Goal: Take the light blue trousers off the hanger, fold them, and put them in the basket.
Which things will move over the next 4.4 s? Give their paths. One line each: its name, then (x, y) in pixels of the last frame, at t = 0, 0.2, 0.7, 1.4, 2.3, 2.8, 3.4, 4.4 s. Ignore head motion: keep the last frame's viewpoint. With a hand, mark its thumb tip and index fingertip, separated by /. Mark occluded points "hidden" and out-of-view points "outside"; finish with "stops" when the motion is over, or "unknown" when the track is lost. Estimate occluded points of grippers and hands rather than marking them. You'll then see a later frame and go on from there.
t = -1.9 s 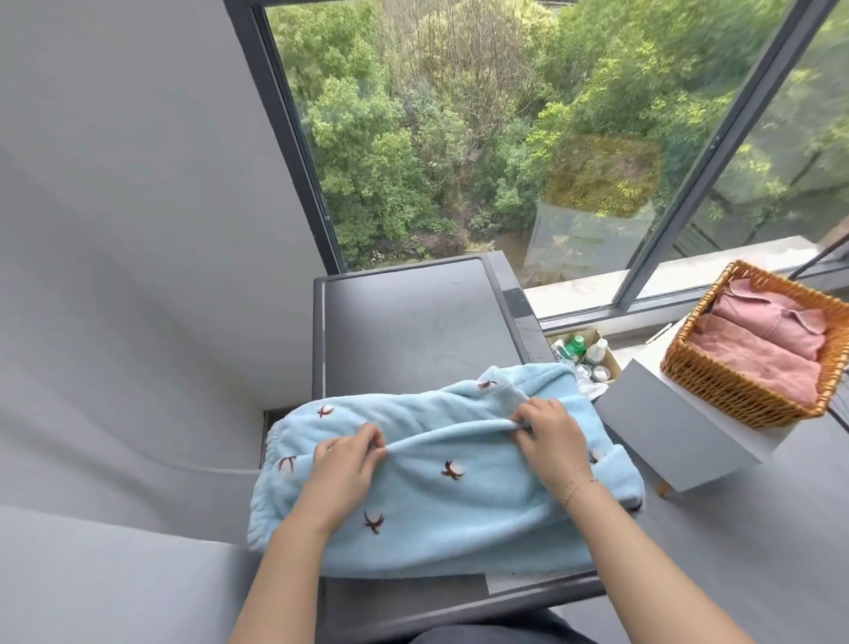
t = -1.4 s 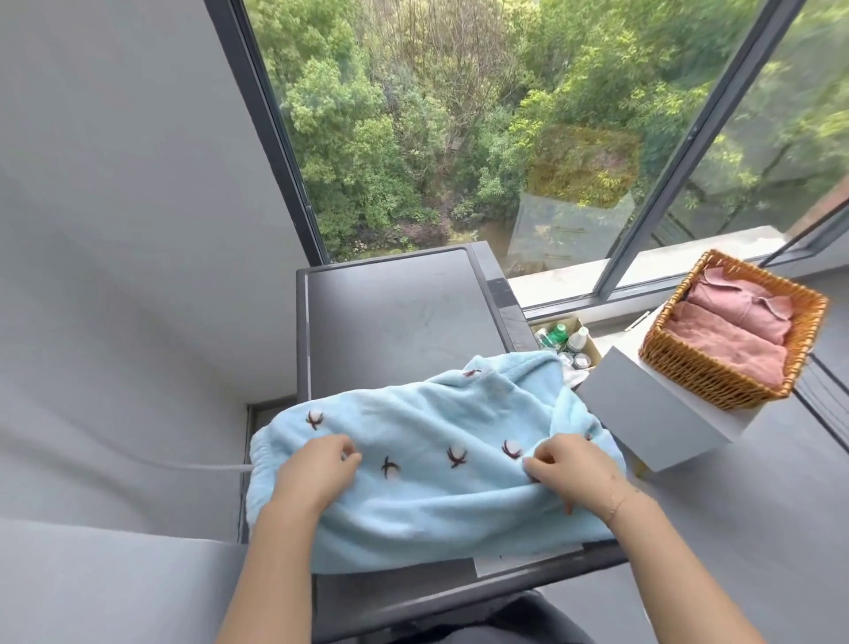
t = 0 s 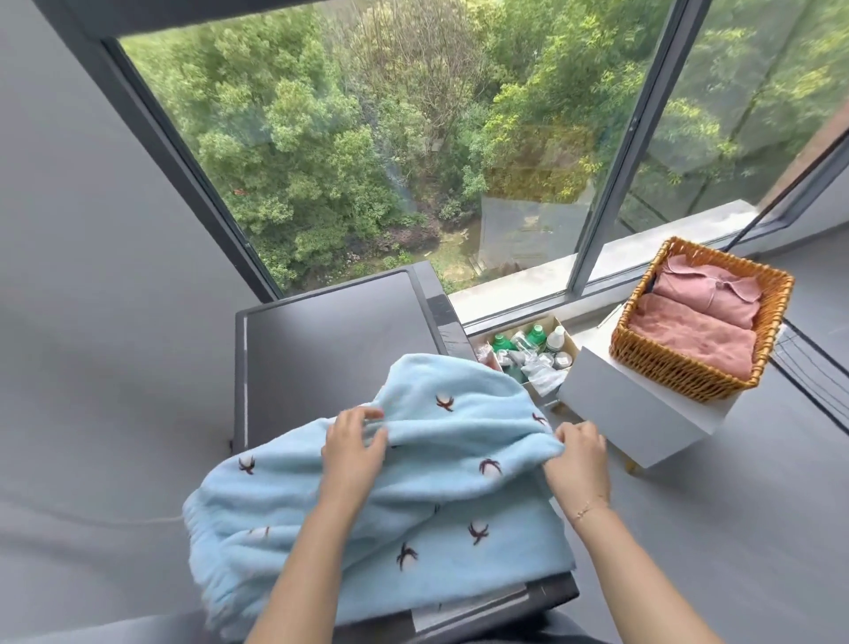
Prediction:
light blue fleece trousers: (405, 491) (388, 497) (385, 491) (385, 483) (365, 477) (347, 504) (353, 512) (380, 496)
left hand: (383, 426)/(385, 413) (344, 482)/(336, 498) (290, 534)/(308, 541) (200, 508)/(221, 490) (172, 493)/(214, 456) (155, 527)/(194, 480) (159, 569)/(191, 535) (208, 475)/(221, 476)
right hand: (560, 452)/(552, 448) (540, 452)/(542, 436) (486, 467)/(476, 484) (530, 410)/(515, 409) (568, 473)/(558, 450) (493, 514)/(501, 507) (377, 558)/(371, 595) (344, 516)/(326, 480)

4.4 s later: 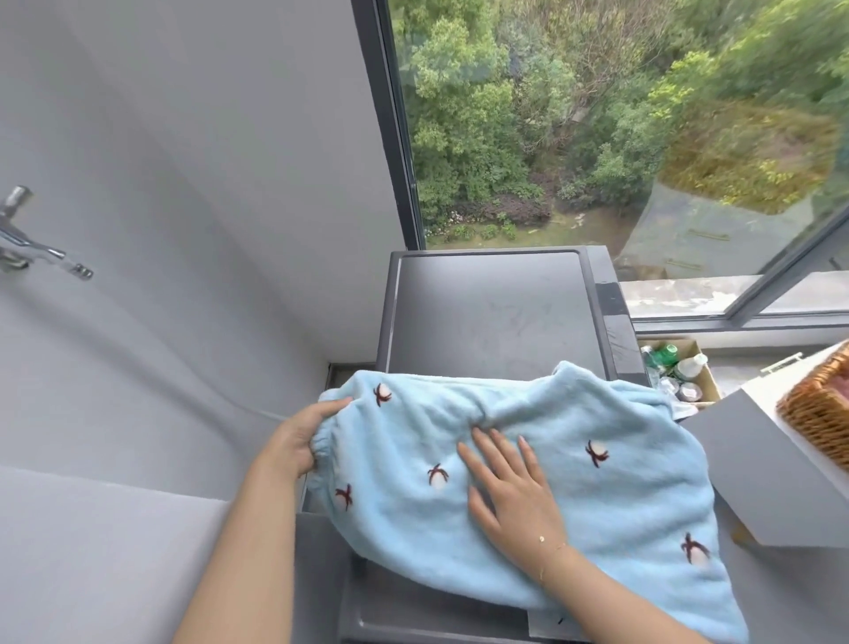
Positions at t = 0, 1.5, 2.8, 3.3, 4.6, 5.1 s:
light blue fleece trousers: (517, 485) (517, 481) (530, 465) (563, 463) (565, 480) (535, 480)
left hand: (361, 403)/(366, 406) (463, 382)/(476, 361) (681, 474)/(676, 445) (713, 575)/(703, 534) (728, 499)/(721, 510) (725, 554)/(691, 509)
right hand: (475, 489)/(463, 447) (677, 473)/(659, 442) (704, 549)/(681, 549) (812, 530)/(803, 522) (695, 446)/(707, 460) (761, 573)/(710, 549)

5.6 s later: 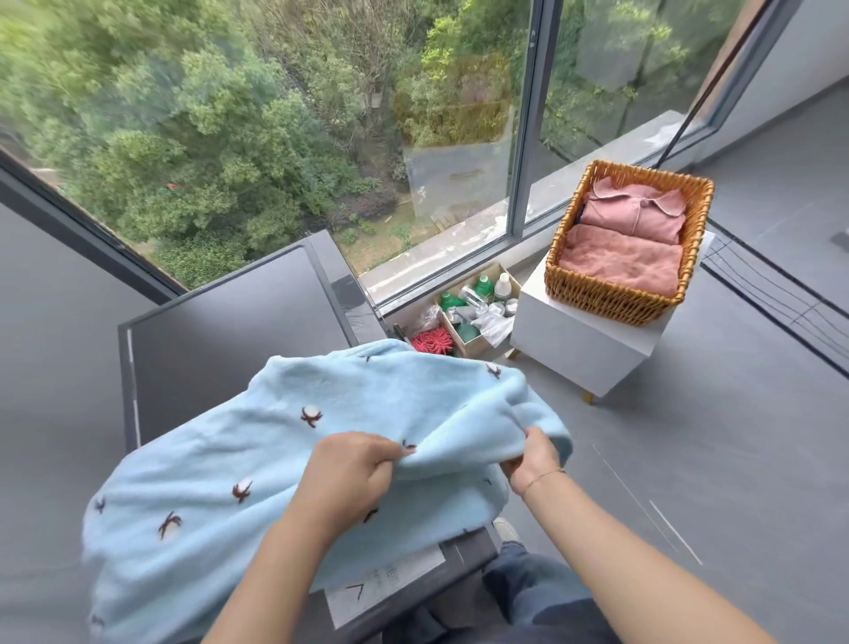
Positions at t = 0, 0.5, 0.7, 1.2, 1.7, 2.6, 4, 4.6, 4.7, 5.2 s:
light blue fleece trousers: (299, 478) (308, 483) (299, 469) (380, 465) (394, 455) (369, 443) (348, 473) (319, 463) (317, 464) (347, 450)
left hand: (383, 458)/(412, 451) (431, 507)/(428, 501) (429, 461)/(419, 491) (457, 376)/(449, 375) (476, 406)/(445, 394) (441, 355)/(420, 360) (416, 326)/(399, 332) (451, 407)/(450, 410) (450, 408)/(450, 410) (451, 406)/(457, 404)
right hand: (519, 426)/(513, 419) (519, 466)/(522, 447) (515, 494)/(514, 484) (489, 467)/(485, 464) (496, 445)/(489, 446) (514, 465)/(501, 467) (492, 498)/(524, 533) (510, 458)/(490, 461) (526, 445)/(504, 449) (615, 380)/(592, 371)

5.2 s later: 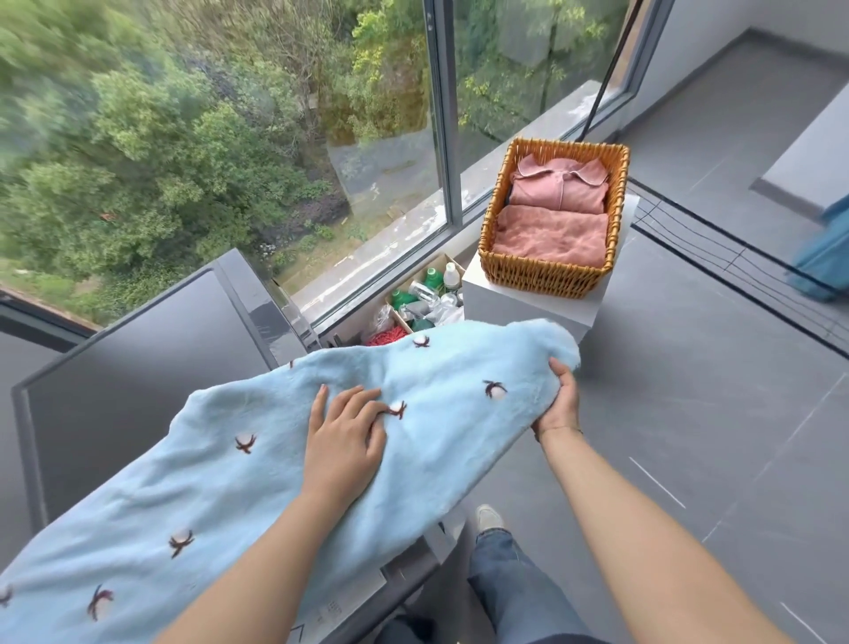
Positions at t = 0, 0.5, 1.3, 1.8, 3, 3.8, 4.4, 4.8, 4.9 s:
light blue fleece trousers: (272, 485) (274, 500) (199, 542) (189, 539) (177, 529) (155, 589) (180, 571) (191, 560) (188, 565)
left hand: (378, 418)/(387, 414) (274, 375)/(298, 365) (119, 546)/(117, 529) (98, 533)/(131, 516) outside/(21, 463) outside outside outside outside
right hand: (544, 362)/(524, 356) (408, 314)/(402, 287) (213, 563)/(229, 544) (323, 509)/(285, 485) (442, 484)/(412, 416) (258, 576)/(233, 522) (275, 488)/(277, 425) (230, 541)/(220, 491) (229, 541)/(217, 492)

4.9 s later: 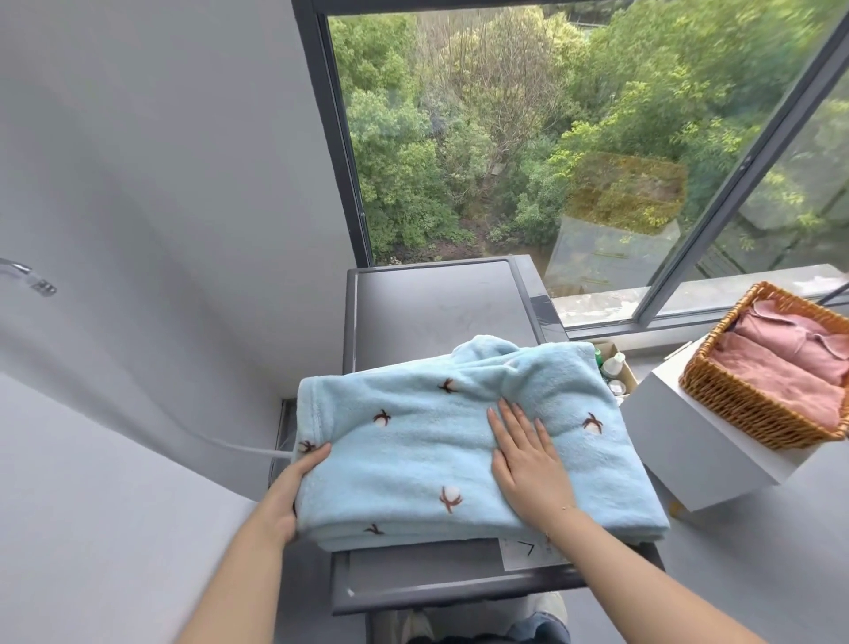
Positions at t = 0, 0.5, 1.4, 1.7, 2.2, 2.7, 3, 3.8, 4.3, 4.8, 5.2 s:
light blue fleece trousers: (464, 449) (466, 450) (516, 424) (570, 430) (564, 437) (564, 436) (556, 447) (550, 450) (544, 449) (556, 450) (651, 440)
left hand: (341, 450)/(348, 457) (340, 449)/(349, 466) (486, 346)/(453, 324) (563, 378)/(563, 365) (612, 509)/(591, 414) (562, 348)/(558, 328) (558, 357)/(539, 369) (510, 351)/(505, 372) (495, 375)/(456, 387) (528, 388)/(524, 412) (618, 365)/(617, 387)
right hand: (498, 451)/(493, 413) (498, 451)/(493, 412) (609, 410)/(582, 404) (661, 396)/(623, 393) (631, 441)/(617, 432) (647, 424)/(640, 446) (614, 467)/(632, 503) (627, 379)/(634, 408) (626, 421)/(610, 448) (642, 416)/(624, 429) (761, 408)/(722, 411)

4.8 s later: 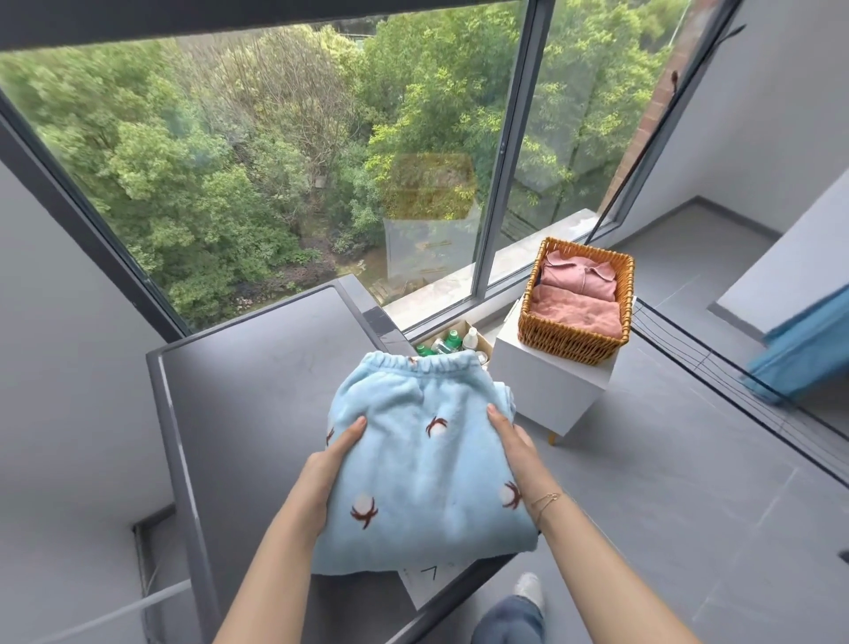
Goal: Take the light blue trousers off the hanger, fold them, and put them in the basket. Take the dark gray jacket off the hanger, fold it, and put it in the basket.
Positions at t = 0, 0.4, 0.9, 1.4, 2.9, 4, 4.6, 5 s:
light blue fleece trousers: (422, 467) (496, 420) (666, 330) (642, 270) (587, 288) (578, 299) (587, 288) (587, 288)
left hand: (374, 422)/(383, 443) (443, 368)/(452, 385) (623, 283)/(615, 299) (621, 233)/(605, 255) (559, 271)/(545, 272) (572, 296)/(565, 285) (613, 281)/(607, 289) (682, 266)/(684, 273)
right hand: (480, 403)/(476, 415) (558, 359)/(537, 369) (716, 297)/(689, 306) (686, 256)/(663, 269) (614, 290)/(618, 293) (585, 295)/(595, 287) (655, 270)/(647, 280) (727, 250)/(714, 260)

